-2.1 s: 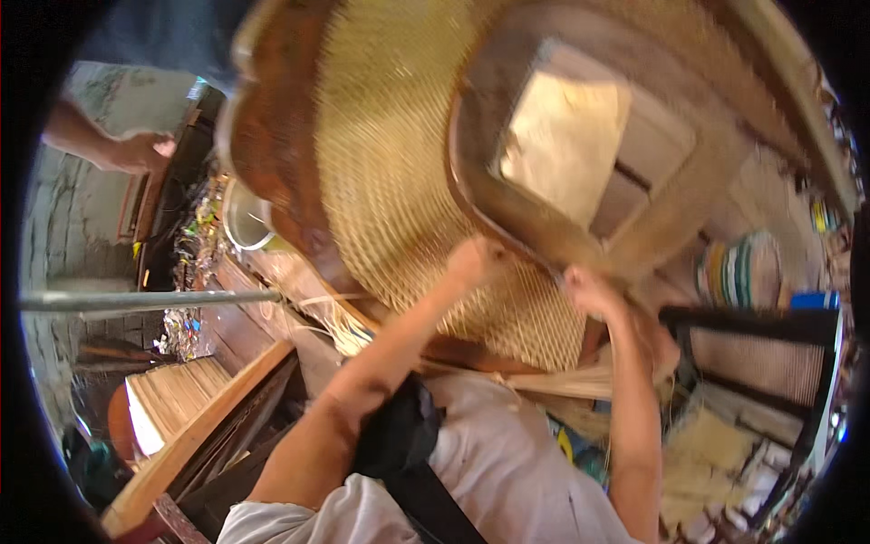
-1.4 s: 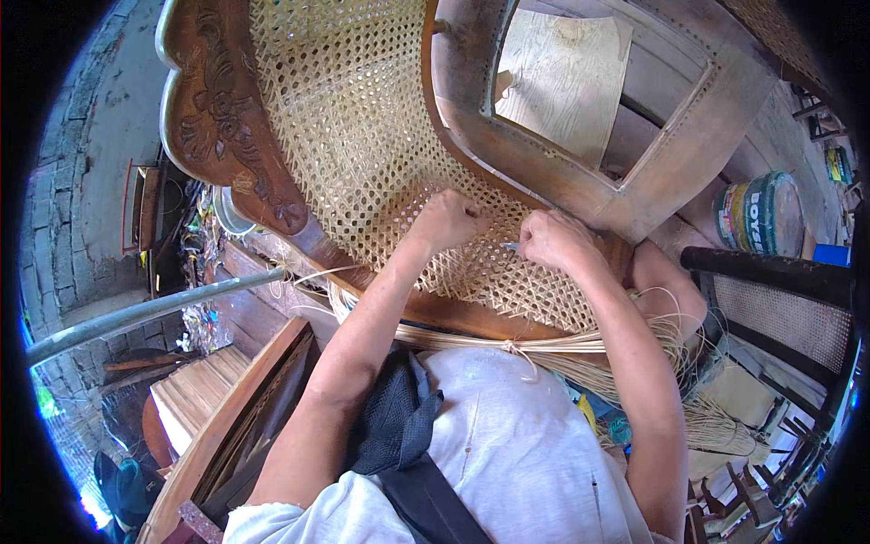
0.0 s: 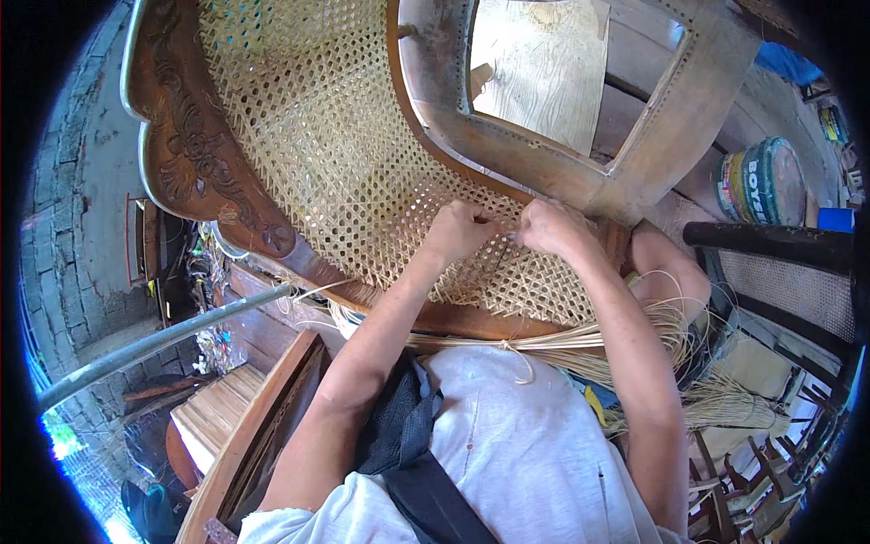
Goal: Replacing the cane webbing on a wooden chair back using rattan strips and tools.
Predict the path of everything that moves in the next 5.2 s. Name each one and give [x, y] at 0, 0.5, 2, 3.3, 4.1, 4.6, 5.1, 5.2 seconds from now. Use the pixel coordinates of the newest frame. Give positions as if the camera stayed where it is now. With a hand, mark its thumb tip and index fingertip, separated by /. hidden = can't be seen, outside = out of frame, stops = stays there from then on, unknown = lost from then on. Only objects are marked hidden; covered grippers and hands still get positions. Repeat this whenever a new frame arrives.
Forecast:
small metal weaving tool: [511, 235] hidden [585, 176] hidden [530, 236] hidden hidden hidden
thin rattan strip: [495, 228] [494, 231] [541, 210] [522, 226] [510, 223] [517, 224] [555, 222] [568, 217]
left hand: [498, 225]/[488, 223] [487, 229]/[485, 227] [525, 205]/[524, 198] [494, 234]/[494, 228] [508, 221]/[499, 215] [507, 228]/[495, 220] [512, 230]/[510, 229] [510, 227]/[511, 223]
right hand: [524, 235]/[531, 232] [520, 231]/[519, 223] [568, 186]/[580, 199] [550, 233]/[559, 226] [550, 230]/[548, 225] [544, 227]/[541, 219] [578, 219]/[593, 215] [591, 218]/[607, 213]

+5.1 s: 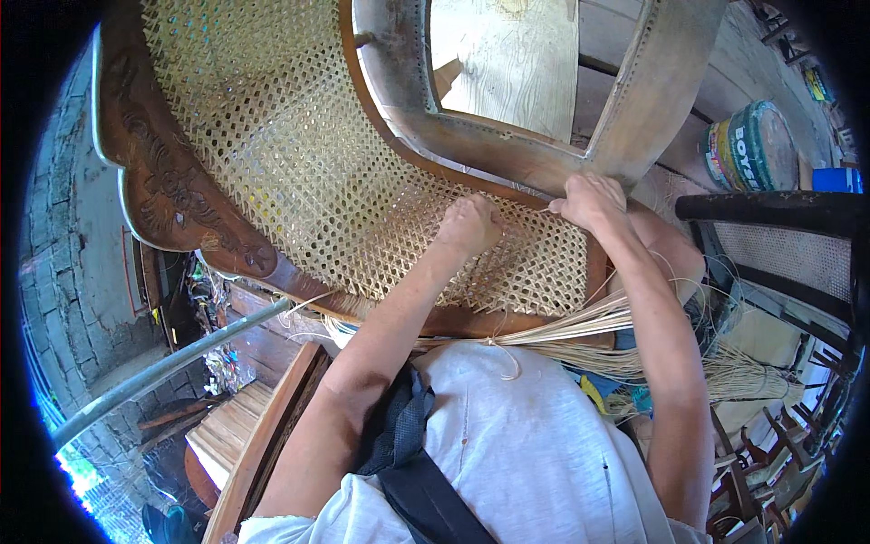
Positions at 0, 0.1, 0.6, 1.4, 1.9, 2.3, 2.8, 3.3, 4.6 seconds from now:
small metal weaving tool: hidden hidden [528, 219] [538, 204] [544, 194] hidden hidden hidden [541, 213]
thin rattan strip: [538, 211] [552, 205] [509, 205] [525, 198] [535, 193] [533, 199] [531, 207] [528, 214] [535, 213]
left hand: [495, 223]/[494, 222] [494, 220]/[495, 216] [509, 202]/[497, 201] [501, 220]/[502, 216] [529, 196]/[529, 197] [514, 208]/[512, 201] [515, 207]/[518, 198] [520, 218]/[510, 210] [527, 209]/[517, 214]
right hand: [561, 206]/[577, 200] [575, 204]/[591, 197] [541, 218]/[545, 213] [542, 210]/[545, 204] [552, 196]/[565, 195] [542, 212]/[542, 204] [542, 210]/[541, 204] [551, 209]/[556, 206] [542, 221]/[549, 214]

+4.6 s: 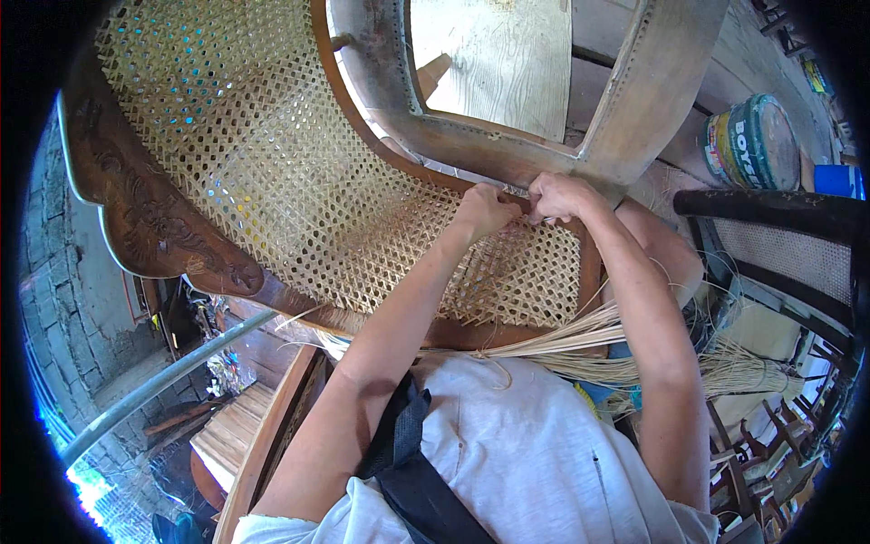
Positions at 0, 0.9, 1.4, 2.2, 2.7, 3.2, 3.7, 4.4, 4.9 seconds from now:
small metal weaving tool: [531, 214] [547, 189] [554, 177] [529, 199] [489, 171] [530, 189] [533, 193] stops
yellow-handled snips: [585, 400] [585, 400] [585, 400] [585, 400] [570, 410] [603, 235] [584, 244] [590, 241] [572, 247]
thin rattan strip: [525, 214] hidden hidden [562, 205] [544, 207] [547, 204] [548, 207] hidden hidden
left hand: [516, 210]/[506, 214] [526, 214]/[519, 213] [531, 205]/[525, 204] [556, 164]/[575, 185] [506, 169]/[512, 179] [530, 202]/[516, 199] [536, 211]/[521, 203] stops
right hand: [532, 222]/[540, 214] [556, 210]/[576, 205] [558, 194]/[558, 191] [598, 250]/[594, 234] [575, 412]/[570, 383] [584, 224]/[580, 219] [563, 235]/[569, 241] [567, 226]/[562, 227] [549, 231]/[547, 233]

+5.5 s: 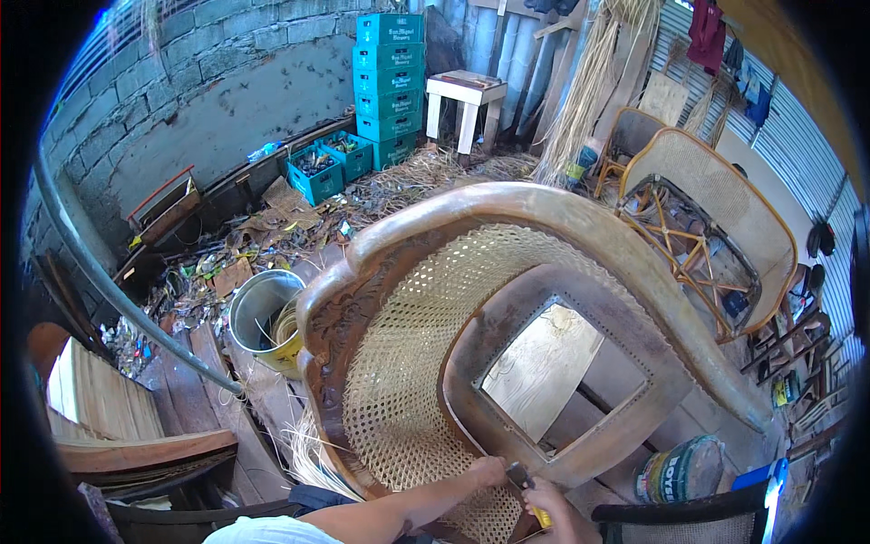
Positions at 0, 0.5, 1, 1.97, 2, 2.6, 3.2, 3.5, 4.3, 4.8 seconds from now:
small metal weaving tool: [514, 468] [462, 465] [384, 453] [346, 446] [347, 444] [349, 439] [334, 416] [333, 417] [344, 432] [348, 432]
yellow-handled snips: [537, 507] outside outside outside outside [359, 496] [360, 486] outside hidden hidden
left hand: [507, 475]/[501, 472] [496, 472]/[505, 456] [391, 466]/[373, 465] [343, 451]/[336, 441] [346, 453]/[335, 443] [341, 448]/[330, 440] [343, 432]/[328, 426] [343, 430]/[332, 423] [346, 444]/[339, 438] [347, 442]/[336, 438]
right hand: [524, 495]/[525, 491] [556, 539]/[560, 520] outside outside outside [345, 476]/[341, 474] [363, 504]/[370, 505] outside [367, 455]/[366, 450] [367, 455]/[370, 454]

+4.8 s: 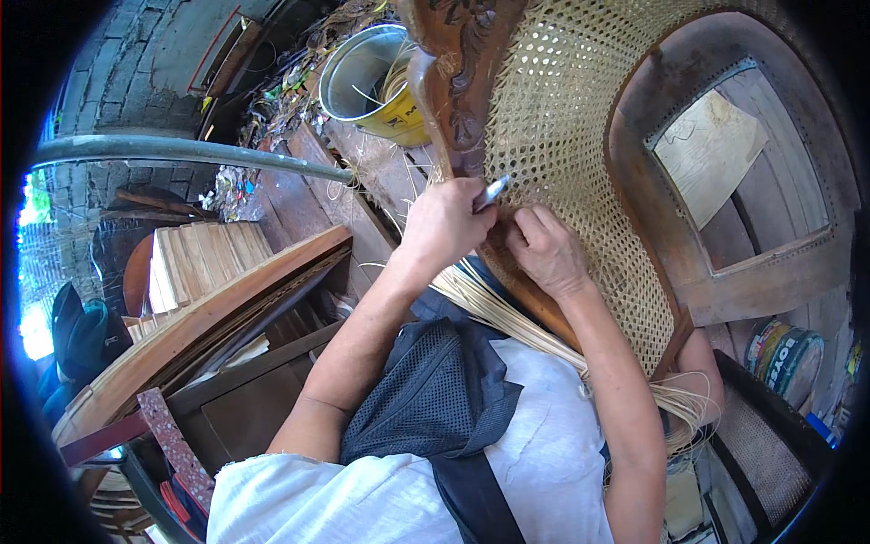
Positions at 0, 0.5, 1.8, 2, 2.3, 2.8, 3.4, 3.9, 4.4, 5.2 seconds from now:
small metal weaving tool: [491, 193] [384, 177] [407, 191] [498, 215] [593, 241] [553, 262] [527, 250] stops
thin rattan strip: hidden [404, 182] hidden hidden hidden [501, 201] [514, 226] [414, 193] stops
left hand: [488, 207]/[473, 203] [420, 176]/[413, 187] [432, 201]/[429, 209] [493, 237]/[481, 237] [566, 272]/[561, 254] [505, 207]/[505, 194] [507, 219]/[511, 210] [501, 226]/[501, 218] stops
right hand: [516, 227]/[520, 225] [515, 227]/[521, 227] [521, 245]/[509, 223] [532, 242]/[526, 224] [608, 211]/[586, 208] [557, 270]/[555, 259] [533, 256]/[537, 254] [531, 257]/[536, 256] [540, 259]/[542, 257] [543, 259]/[543, 255]

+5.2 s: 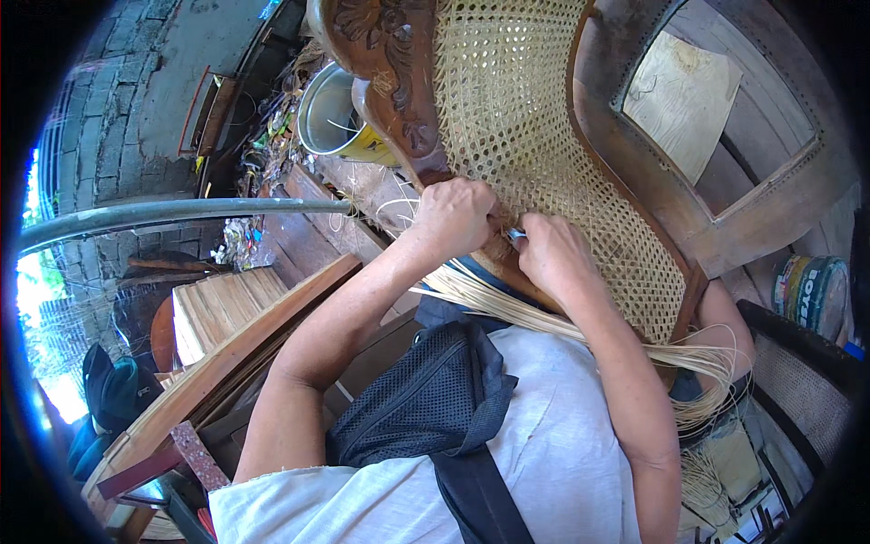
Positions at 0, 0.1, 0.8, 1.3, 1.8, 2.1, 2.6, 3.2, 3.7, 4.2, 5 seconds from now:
small metal weaving tool: [515, 234] [518, 235] [522, 227] [525, 222] [541, 220] [551, 226] [631, 218] [605, 217] [591, 206] hidden hidden
thin rattan strip: [394, 203] [394, 203] [396, 213] [400, 206] [456, 210] [457, 213] [556, 223] [564, 198] [552, 184] [551, 166] [428, 204]
left hand: [486, 217]/[482, 207] [484, 218]/[482, 208] [485, 224]/[489, 216] [481, 222]/[484, 216] [416, 204]/[417, 201] [404, 206]/[405, 198] [505, 221]/[509, 207] [557, 207]/[559, 205] [546, 188]/[553, 186] [548, 173]/[555, 176] [635, 228]/[639, 222]
right hand: [531, 241]/[531, 238] [531, 242]/[532, 238] [530, 231]/[531, 220] [532, 236]/[537, 229] [535, 227]/[540, 232] [544, 228]/[551, 238] [608, 226]/[614, 231] [571, 205]/[567, 206] [555, 194]/[551, 197] [581, 231]/[585, 228] [604, 216]/[601, 206]

